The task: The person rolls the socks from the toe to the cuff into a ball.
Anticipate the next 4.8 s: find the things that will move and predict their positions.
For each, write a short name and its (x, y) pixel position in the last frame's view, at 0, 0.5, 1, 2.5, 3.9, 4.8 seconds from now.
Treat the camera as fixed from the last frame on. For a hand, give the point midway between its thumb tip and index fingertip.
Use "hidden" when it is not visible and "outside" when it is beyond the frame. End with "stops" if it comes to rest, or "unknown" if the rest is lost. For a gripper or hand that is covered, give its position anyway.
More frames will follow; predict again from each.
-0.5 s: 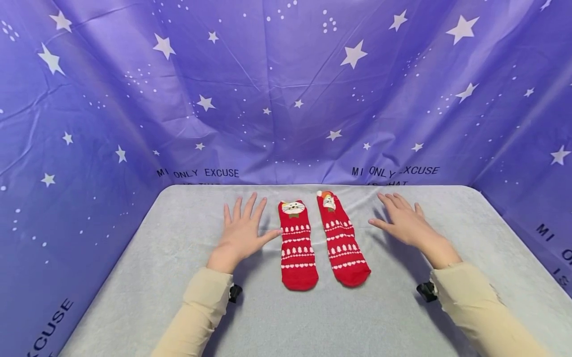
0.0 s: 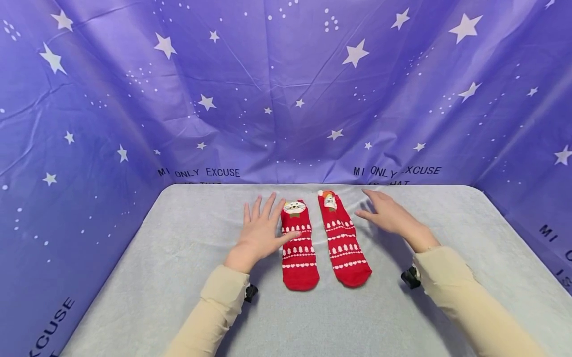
red Christmas sock: (343, 242) (343, 242) (342, 241) (317, 233) (297, 244) (296, 241)
left hand: (295, 216) (311, 222) (327, 245) (315, 244) (296, 256) (300, 290)
right hand: (364, 200) (353, 194) (347, 194) (326, 181) (296, 202) (311, 267)

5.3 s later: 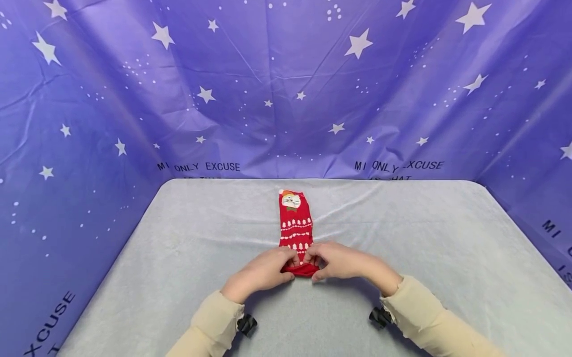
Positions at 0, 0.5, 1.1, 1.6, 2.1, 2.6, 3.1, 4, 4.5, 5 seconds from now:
red Christmas sock: (297, 236) (297, 233) (296, 233) (296, 232) (296, 229) (296, 227) stops
left hand: (297, 274) (294, 262) (293, 268) (292, 267) (291, 257) (288, 251) (290, 253) (287, 251) (284, 248) (285, 244)
right hand: (314, 276) (316, 267) (316, 263) (315, 270) (315, 262) (317, 254) (316, 252) (316, 252) (315, 249) (315, 246)

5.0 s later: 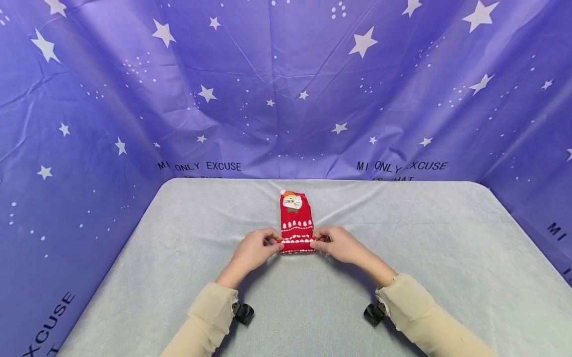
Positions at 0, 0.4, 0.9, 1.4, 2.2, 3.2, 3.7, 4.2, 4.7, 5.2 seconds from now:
red Christmas sock: (297, 224) (297, 222) (296, 220) (296, 219) (296, 219) (298, 218) (297, 217) (297, 215) stops
red Christmas sock: (298, 237) (298, 235) (297, 234) (297, 233) (297, 233) (299, 232) (299, 231) (299, 228) stops
left hand: (286, 246) (285, 241) (287, 242) (287, 237) (289, 238) (293, 234) (296, 232) (297, 226) (295, 226) (294, 222)
right hand: (317, 247) (318, 243) (316, 236) (313, 240) (315, 235) (313, 232) (314, 230) (310, 231) stops

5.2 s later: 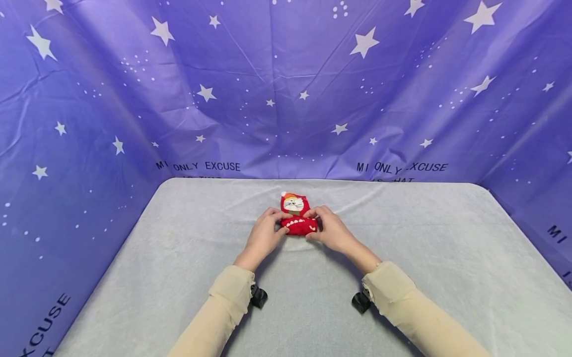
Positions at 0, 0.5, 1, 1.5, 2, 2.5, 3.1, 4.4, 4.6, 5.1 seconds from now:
left hand: (294, 223) (292, 226) (292, 229) (291, 232) (291, 230) (291, 226) (294, 225) (289, 216) stops
right hand: (310, 227) (310, 226) (310, 229) (310, 233) (310, 229) (309, 228) (311, 223) (311, 217) (308, 216) (305, 216)

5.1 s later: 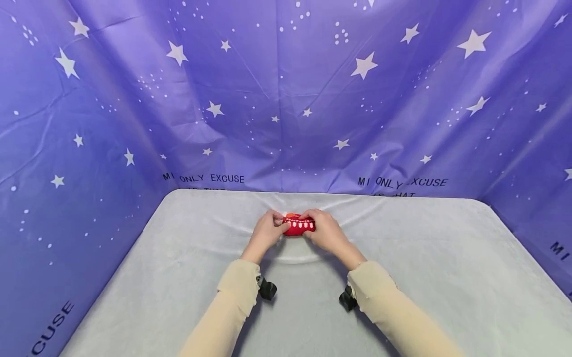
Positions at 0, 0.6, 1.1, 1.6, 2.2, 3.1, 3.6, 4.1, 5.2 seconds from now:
red Christmas sock: (298, 222) (302, 217) (301, 219) (307, 227) (307, 229) (314, 224) (311, 230) (311, 232) (313, 238)
red Christmas sock: (299, 225) (302, 218) (301, 222) (307, 230) (307, 230) (314, 225) (310, 231) (309, 232) (311, 238)
left hand: (290, 224) (302, 219) (303, 217) (307, 231) (311, 231) (309, 224) (309, 223) (314, 224) (312, 229)
right hand: (307, 227) (311, 222) (317, 219) (319, 225) (321, 225) (325, 223) (326, 227) (323, 232) (329, 235)

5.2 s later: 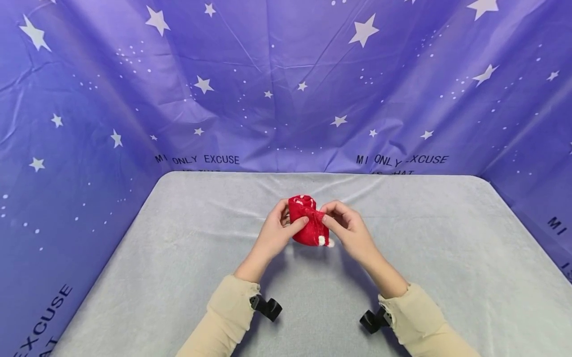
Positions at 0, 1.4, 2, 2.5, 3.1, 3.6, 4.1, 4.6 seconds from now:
red Christmas sock: (309, 221) (305, 226) (309, 237) (312, 240) (312, 241) (304, 235) (300, 230) (300, 224)
red Christmas sock: (307, 221) (303, 224) (308, 234) (311, 237) (311, 236) (303, 229) (297, 223) (297, 218)
left hand: (308, 212) (309, 217) (316, 233) (318, 237) (316, 231) (308, 223) (293, 218) (295, 212)
right hand: (325, 218) (322, 220) (327, 218) (326, 222) (327, 218) (325, 230) (335, 231) (321, 237)

